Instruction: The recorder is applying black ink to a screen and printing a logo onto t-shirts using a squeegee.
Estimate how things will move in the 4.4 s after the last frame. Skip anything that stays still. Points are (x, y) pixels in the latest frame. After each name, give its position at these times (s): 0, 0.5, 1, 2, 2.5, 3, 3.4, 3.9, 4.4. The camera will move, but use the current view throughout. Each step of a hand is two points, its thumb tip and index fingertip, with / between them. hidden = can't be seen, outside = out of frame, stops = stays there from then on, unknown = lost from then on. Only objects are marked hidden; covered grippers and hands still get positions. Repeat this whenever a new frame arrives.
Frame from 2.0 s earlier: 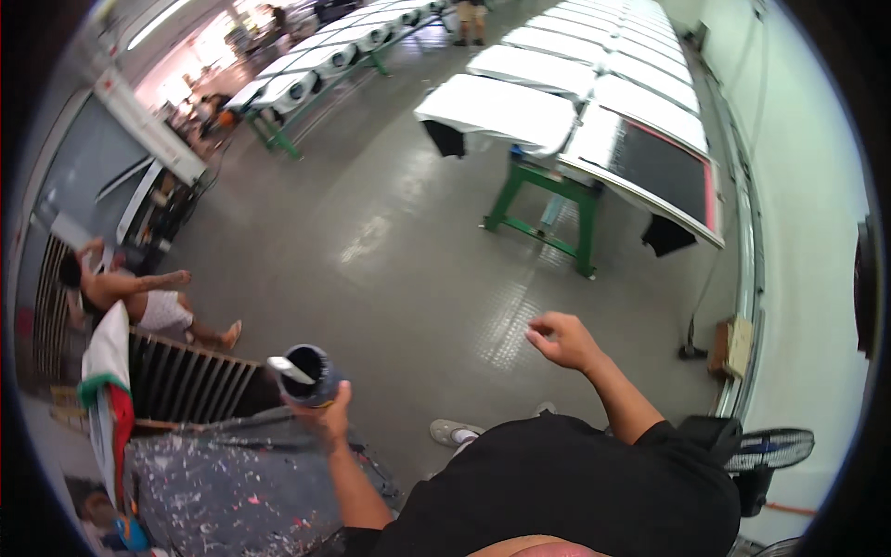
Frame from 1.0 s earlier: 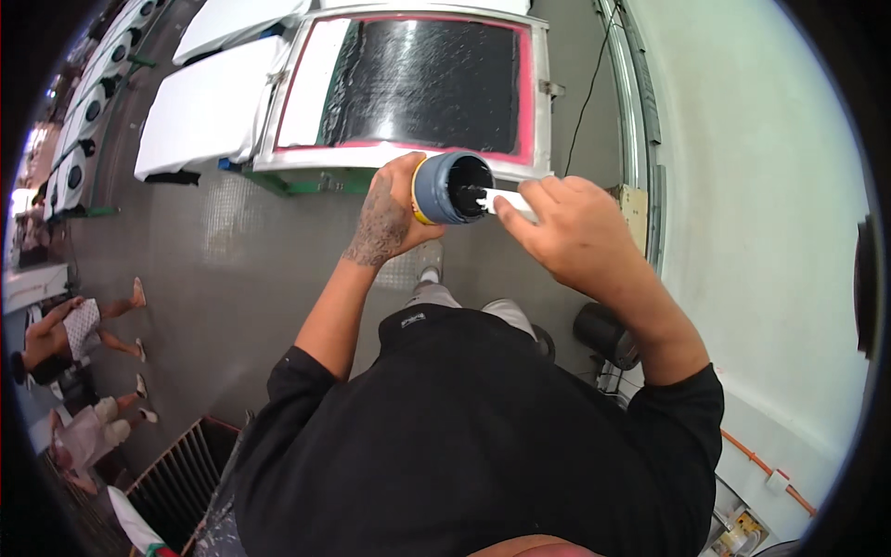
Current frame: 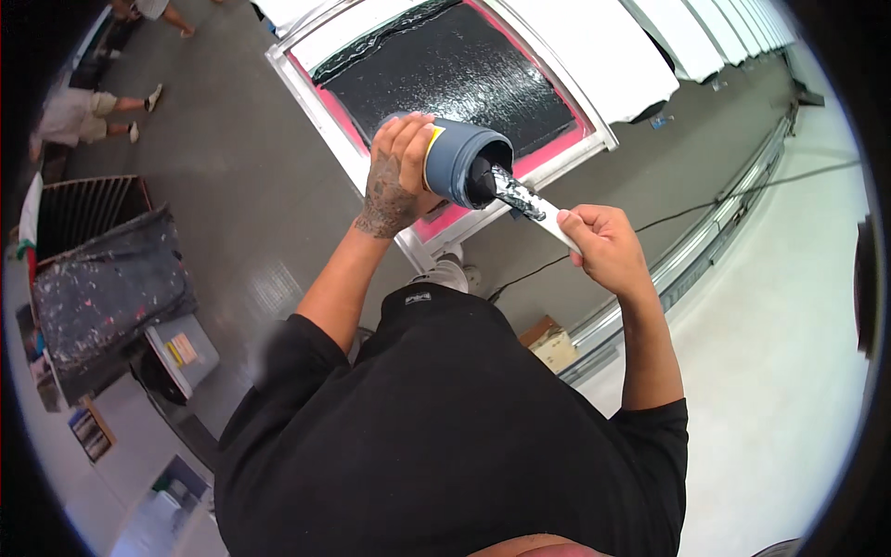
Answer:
blue ink jar: (464, 163) (375, 85) (344, 156) (374, 202) (335, 277) (335, 220) (435, 186) (405, 347) (304, 418)
white ink spatula: (529, 205) (515, 97) outside (475, 24) (378, 92) (431, 96) (462, 192) (392, 342) (252, 435)
left hand: (448, 165)/(436, 126) (404, 115)/(354, 83) (377, 174)/(304, 172) (408, 215)/(333, 215) (371, 280)/(301, 290) (370, 238)/(306, 228) (466, 188)/(397, 160) (443, 315)/(388, 350) (338, 375)/(304, 407)
right hand: (561, 214)/(565, 247) (581, 118)/(592, 146) (488, 12)/(490, 6) (503, 71)/(500, 59) (432, 115)/(422, 99) (537, 84)/(507, 69) (522, 112)/(489, 111) (484, 197)/(421, 169) (435, 311)/(397, 294)

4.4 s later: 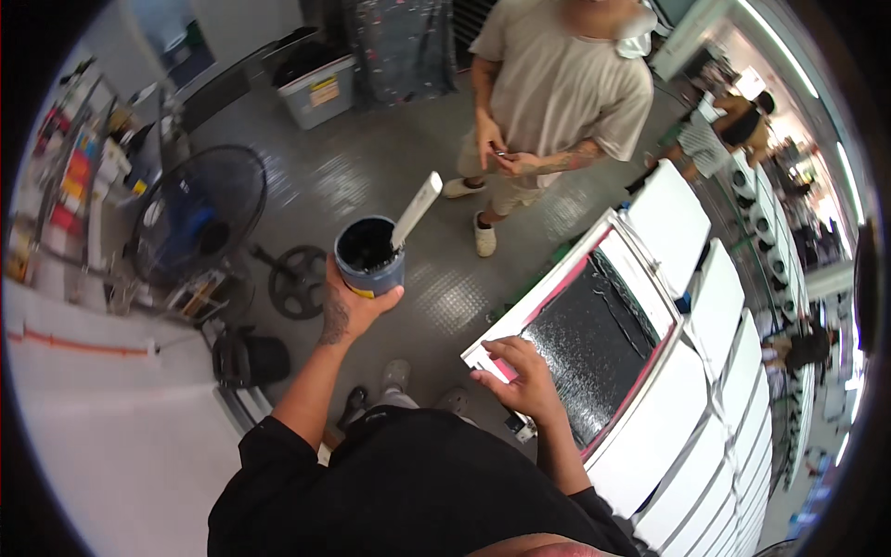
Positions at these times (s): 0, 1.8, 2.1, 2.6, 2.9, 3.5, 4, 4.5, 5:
blue ink jar: (369, 256) (377, 69) hidden hidden hidden hidden hidden hidden hidden
white ink spatula: (411, 216) (382, 10) hidden hidden hidden hidden hidden hidden hidden
aluminum-framed printing screen: (588, 341) (588, 341) (588, 341) (588, 342) (586, 342) (576, 343) (574, 343) (567, 354) (567, 349)
metal squeegee with green blade: (633, 283) (633, 283) (633, 283) (626, 281) (616, 283) (613, 304) (618, 289) (546, 398) (593, 349)
left hand: (398, 291)/(354, 249) (469, 225)/(459, 215) (483, 415)/(475, 418) (495, 441)/(489, 438) (498, 448)/(487, 448) (494, 449)/(492, 442) (502, 446)/(500, 438) (513, 442)/(505, 438) (508, 438)/(497, 439)
right hand: (477, 377)/(488, 346) (555, 394)/(536, 379) (571, 383)/(556, 373) (658, 327)/(657, 333) (658, 305)/(659, 322) (638, 348)/(640, 328) (638, 319)/(637, 307) (558, 435)/(558, 419) (607, 383)/(610, 370)

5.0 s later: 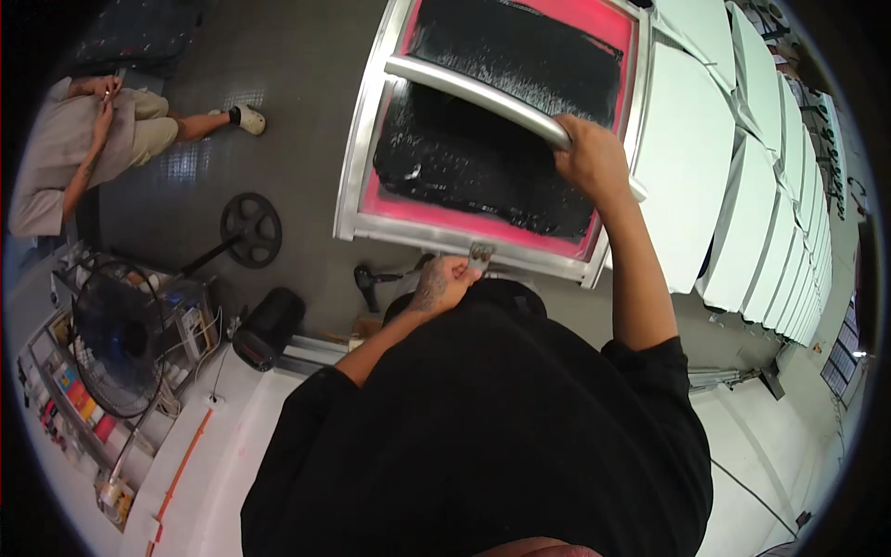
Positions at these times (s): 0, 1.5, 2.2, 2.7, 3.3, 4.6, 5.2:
metal squeegee with green blade: (508, 111) (544, 49) (505, 202) (496, 233) (521, 122) (527, 115) (525, 172)
left hand: (477, 272)/(469, 275) (409, 30)/(394, 19) (370, 188)/(383, 166) (384, 229)/(385, 217) (393, 131)/(400, 111) (399, 110)/(409, 94) (393, 173)/(392, 156)
right hand: (563, 149)/(557, 127) (644, 104)/(652, 88) (589, 239)/(598, 225) (572, 278)/(573, 261) (600, 191)/(601, 170) (608, 178)/(605, 159) (599, 245)/(598, 218)

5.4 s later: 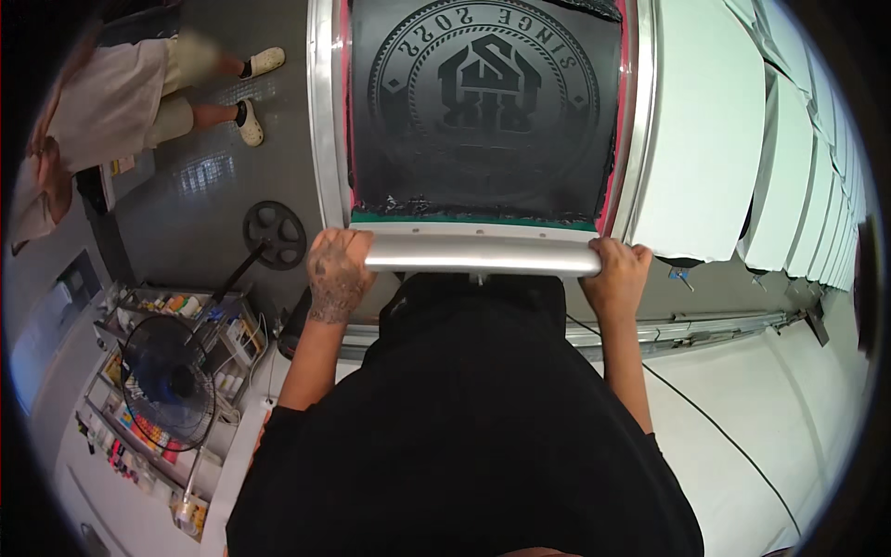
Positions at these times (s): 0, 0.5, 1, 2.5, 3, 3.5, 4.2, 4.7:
metal squeegee with green blade: (482, 248) (498, 73) outside (483, 158) (483, 3) (485, 174) (480, 257) outside
left hand: (364, 255)/(365, 242) (367, 82)/(373, 55) outside (493, 275)/(473, 281) (405, 135)/(369, 113) (348, 178)/(342, 157) (371, 257)/(373, 247) outside
right hand: (594, 264)/(594, 250) (630, 110)/(625, 90) outside (560, 196)/(545, 164) (531, 22)/(518, 3) (623, 199)/(624, 173) (589, 267)/(588, 257) (625, 37)/(632, 21)

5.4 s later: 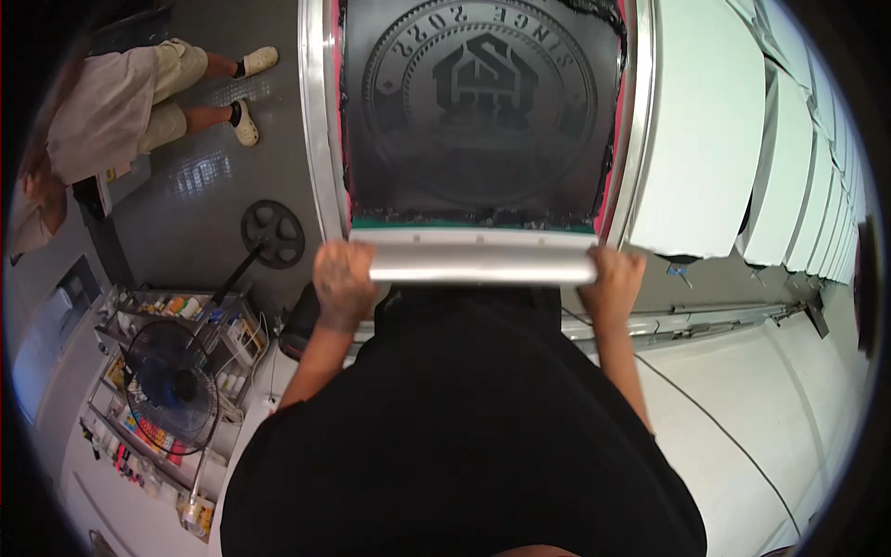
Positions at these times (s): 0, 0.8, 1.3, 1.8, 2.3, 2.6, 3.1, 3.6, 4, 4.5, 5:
aluminum-framed printing screen: (480, 84) (480, 84) (480, 84) (480, 70) (479, 60) (470, 69) (502, 76) (566, 97) (565, 93) (574, 97) (581, 108)
metal squeegee with green blade: (480, 256) outside outside (471, 42) (482, 201) (623, 92) (669, 131) (715, 175) (710, 149) (628, 13) (617, 139)
left hand: (373, 259)/(370, 246) outside (446, 207)/(440, 210) (492, 279)/(470, 279) (492, 269)/(470, 272) (318, 195)/(300, 197) (360, 225)/(363, 242) (405, 210)/(403, 228) (437, 221)/(434, 227) (576, 307)/(569, 304) (572, 302)/(559, 315)
right hand: (591, 265)/(590, 257) outside outside (565, 67)/(547, 46) (561, 234)/(552, 207) (638, 124)/(640, 122) (682, 156)/(663, 155) (722, 197)/(706, 190) (717, 173)/(701, 166) (681, 69)/(679, 52) (686, 182)/(677, 153)

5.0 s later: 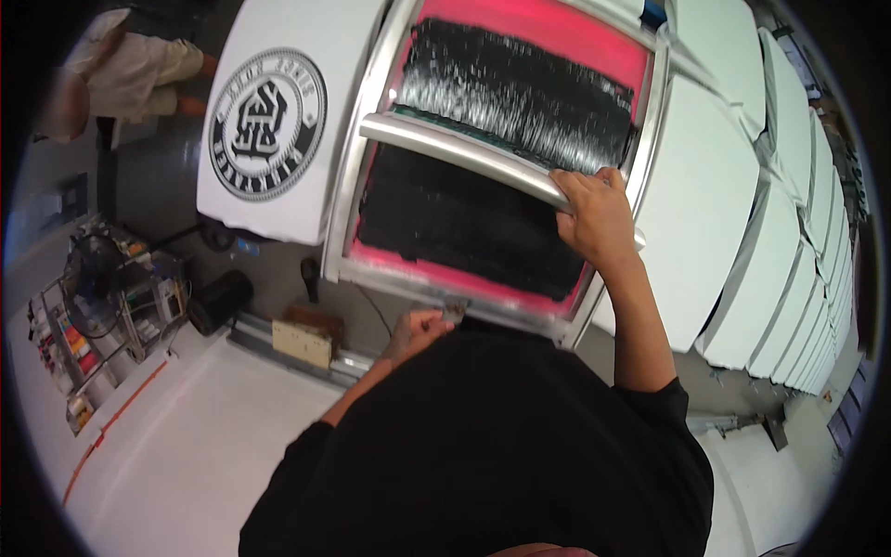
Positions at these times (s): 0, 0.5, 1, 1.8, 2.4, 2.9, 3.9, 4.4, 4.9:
metal squeegee with green blade: (498, 162) (449, 281) (461, 288) (466, 256) (539, 78) (458, 293) (456, 285) (484, 212) (552, 33)
left hand: (449, 324)/(434, 334) (420, 313)/(400, 287) (361, 268)/(366, 254) (369, 232)/(376, 224) (416, 62)/(410, 45) (361, 277)/(364, 259) (352, 259)/(363, 243) (381, 188)/(387, 174) (452, 18)/outside
right hand: (569, 211)/(560, 180) (507, 309)/(496, 284) (555, 325)/(557, 312) (567, 296)/(566, 286) (642, 154)/(664, 152) (553, 332)/(555, 319) (565, 323)/(566, 303) (587, 263)/(590, 248) (645, 103)/(658, 95)

